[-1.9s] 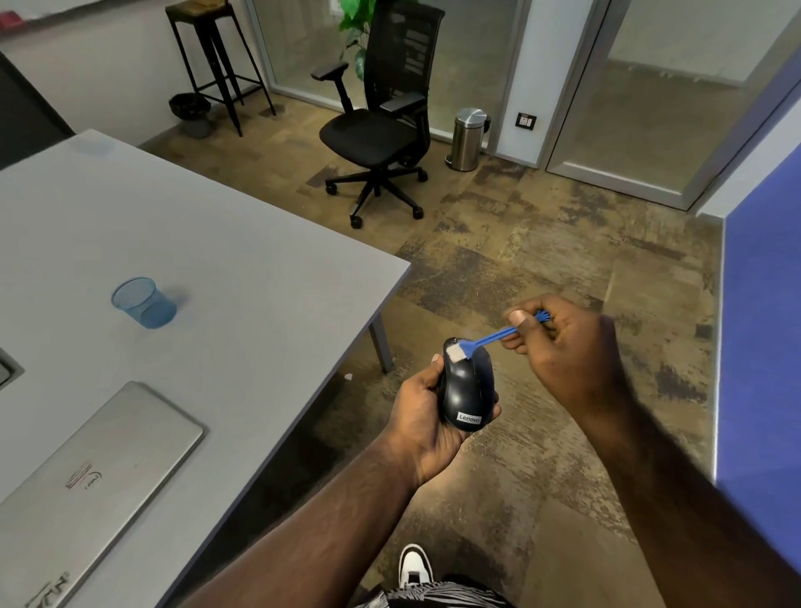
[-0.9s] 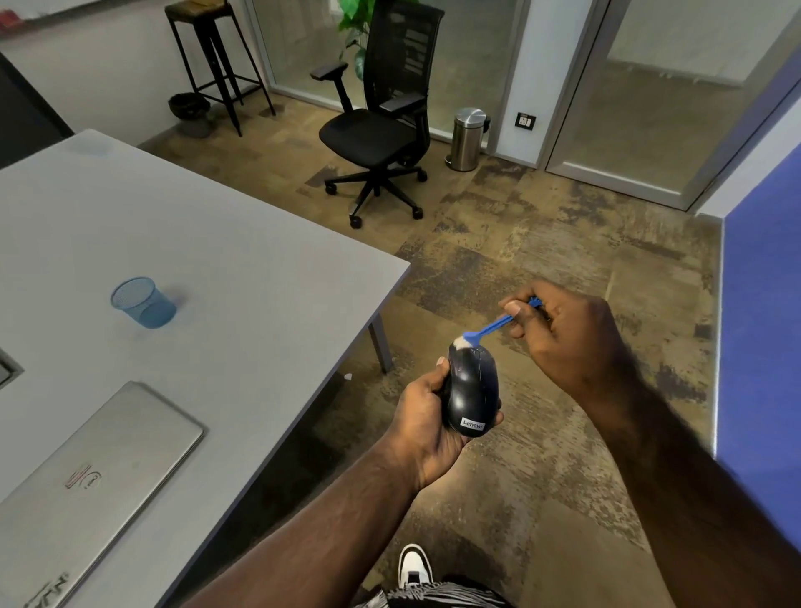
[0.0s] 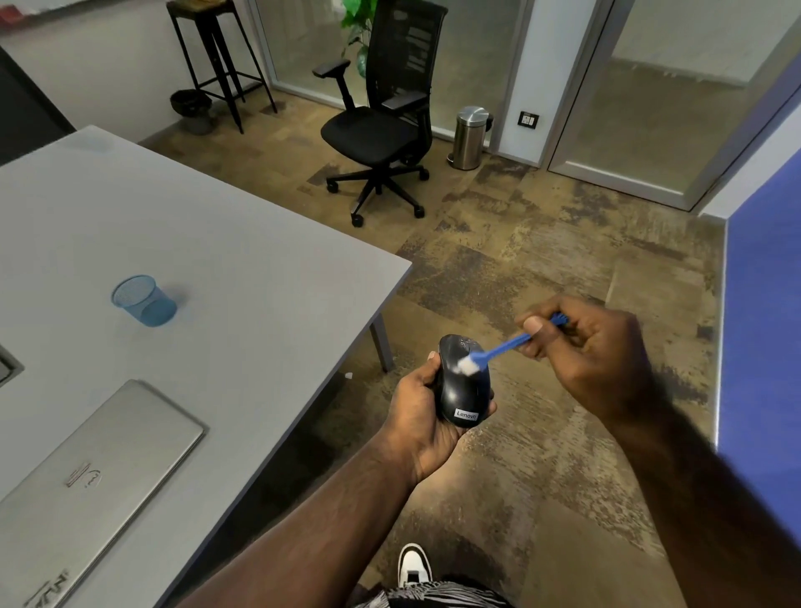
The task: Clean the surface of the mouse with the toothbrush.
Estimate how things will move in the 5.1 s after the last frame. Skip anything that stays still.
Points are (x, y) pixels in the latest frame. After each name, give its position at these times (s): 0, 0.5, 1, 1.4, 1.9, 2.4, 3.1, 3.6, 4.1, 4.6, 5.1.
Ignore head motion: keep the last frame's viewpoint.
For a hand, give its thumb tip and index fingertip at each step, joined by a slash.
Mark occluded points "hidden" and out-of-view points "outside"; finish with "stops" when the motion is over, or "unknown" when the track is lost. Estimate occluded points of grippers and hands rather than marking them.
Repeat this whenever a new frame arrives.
blue toothbrush with white bristles: (512, 343) (517, 341) (508, 330) (515, 331) (512, 334) (509, 340) (509, 314) (512, 328) (509, 328) (496, 342) (519, 321)
right hand: (532, 316)/(518, 316) (538, 316)/(526, 315) (529, 306)/(519, 310) (530, 302)/(523, 307) (525, 302)/(519, 310) (520, 305)/(515, 312) (525, 293)/(515, 297) (527, 296)/(520, 301) (524, 294)/(517, 301) (507, 307)/(502, 313) (539, 296)/(530, 299)

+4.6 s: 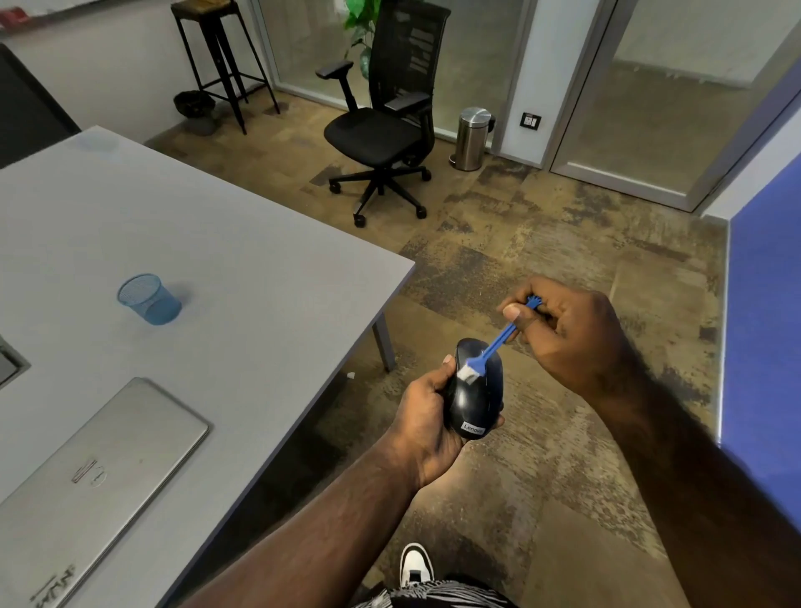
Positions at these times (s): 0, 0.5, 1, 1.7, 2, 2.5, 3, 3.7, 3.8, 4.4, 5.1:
black computer mouse: (474, 389) (469, 382) (465, 382) (465, 380) (460, 376) (458, 370) (457, 367) (444, 361) (441, 361) (444, 364) (450, 367)
blue toothbrush with white bristles: (501, 338) (524, 318) (524, 313) (516, 331) (507, 344) (498, 339) (492, 375) (506, 356) (498, 382) (492, 370) (518, 308)
left hand: (453, 358)/(491, 368) (449, 353)/(487, 364) (444, 352)/(485, 363) (441, 352)/(485, 364) (436, 347)/(481, 359) (432, 345)/(469, 348) (430, 345)/(467, 348) (414, 340)/(456, 340) (413, 342)/(458, 343) (419, 342)/(467, 346) (432, 345)/(479, 353)
right hand: (511, 303)/(506, 310) (544, 293)/(535, 296) (543, 290)/(536, 296) (531, 299)/(524, 304) (525, 309)/(514, 313) (516, 318)/(506, 318) (506, 345)/(496, 345) (535, 342)/(525, 337) (523, 356)/(511, 354) (516, 338)/(505, 338) (546, 286)/(535, 283)

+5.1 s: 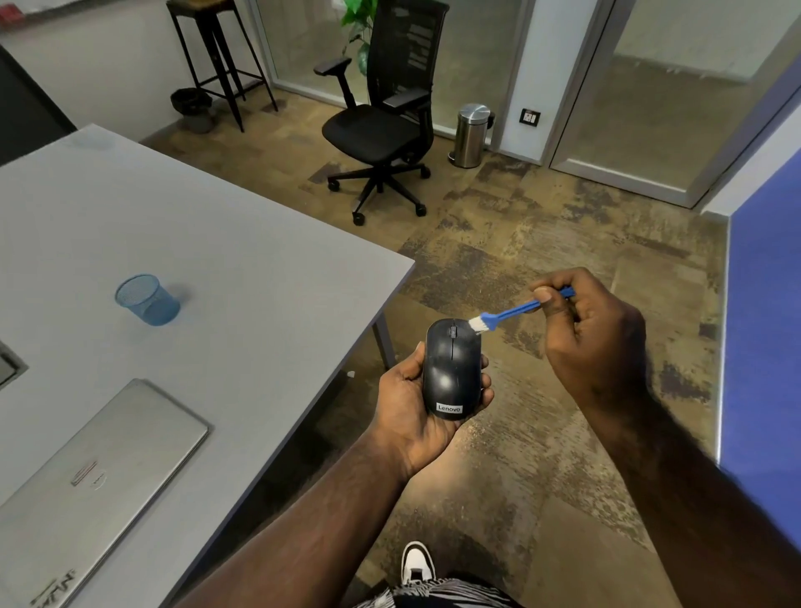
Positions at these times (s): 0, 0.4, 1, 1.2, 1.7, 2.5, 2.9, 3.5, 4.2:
black computer mouse: (452, 369) (454, 370) (451, 369) (454, 374) (460, 377) (460, 377) (458, 377) (454, 375) (459, 383)
blue toothbrush with white bristles: (521, 310) (518, 312) (507, 325) (489, 356) (481, 361) (491, 350) (488, 369) (505, 330) (479, 337)
right hand: (549, 288)/(538, 284) (548, 289)/(536, 286) (537, 306)/(523, 301) (510, 324)/(499, 324) (501, 329)/(491, 327) (513, 327)/(502, 323) (505, 341)/(493, 338) (532, 317)/(519, 310) (500, 308)/(489, 307)

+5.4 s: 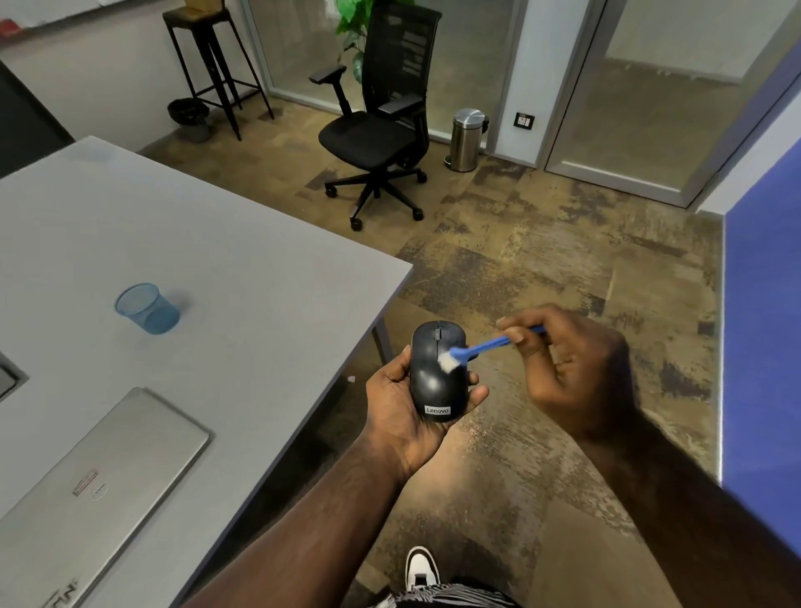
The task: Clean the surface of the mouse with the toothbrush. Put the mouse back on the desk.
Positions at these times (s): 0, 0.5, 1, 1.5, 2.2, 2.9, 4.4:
black computer mouse: (439, 371) (433, 372) (430, 371) (442, 374) (403, 379) (201, 379) (218, 341)
blue toothbrush with white bristles: (492, 343) (497, 334) (486, 374) (477, 329) (471, 298) (262, 330) (236, 323)
left hand: (421, 351)/(465, 351) (419, 354)/(465, 353) (415, 356)/(457, 350) (422, 348)/(467, 350) (381, 350)/(424, 352) (207, 373)/(219, 364) (218, 348)/(221, 349)
right hand: (516, 324)/(505, 321) (523, 312)/(514, 313) (503, 342)/(493, 344) (500, 311)/(490, 308) (488, 280)/(482, 279) (276, 346)/(274, 348) (242, 330)/(242, 337)

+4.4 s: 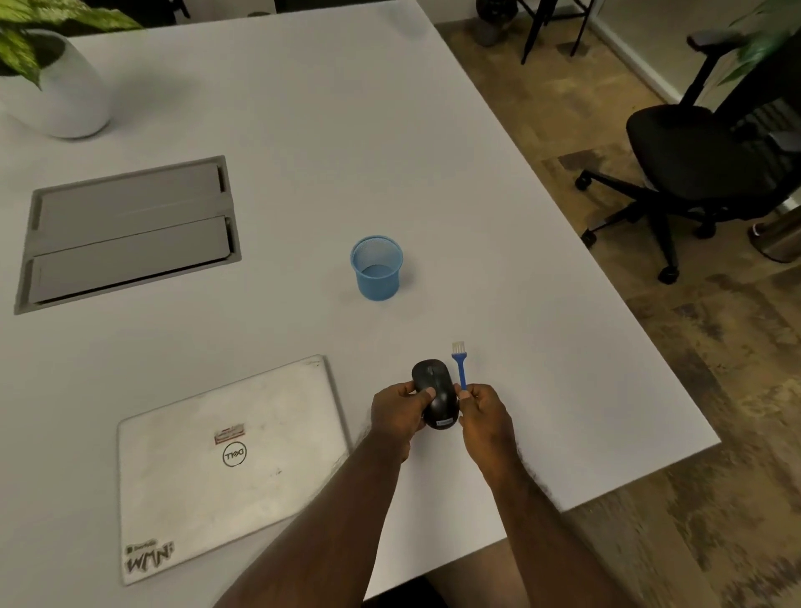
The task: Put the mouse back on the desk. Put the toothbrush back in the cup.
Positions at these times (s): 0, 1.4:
blue toothbrush with white bristles: (462, 372) (446, 313)
left hand: (427, 393)/(426, 388) (319, 408)/(312, 382)
right hand: (464, 389)/(458, 395) (456, 327)/(456, 328)

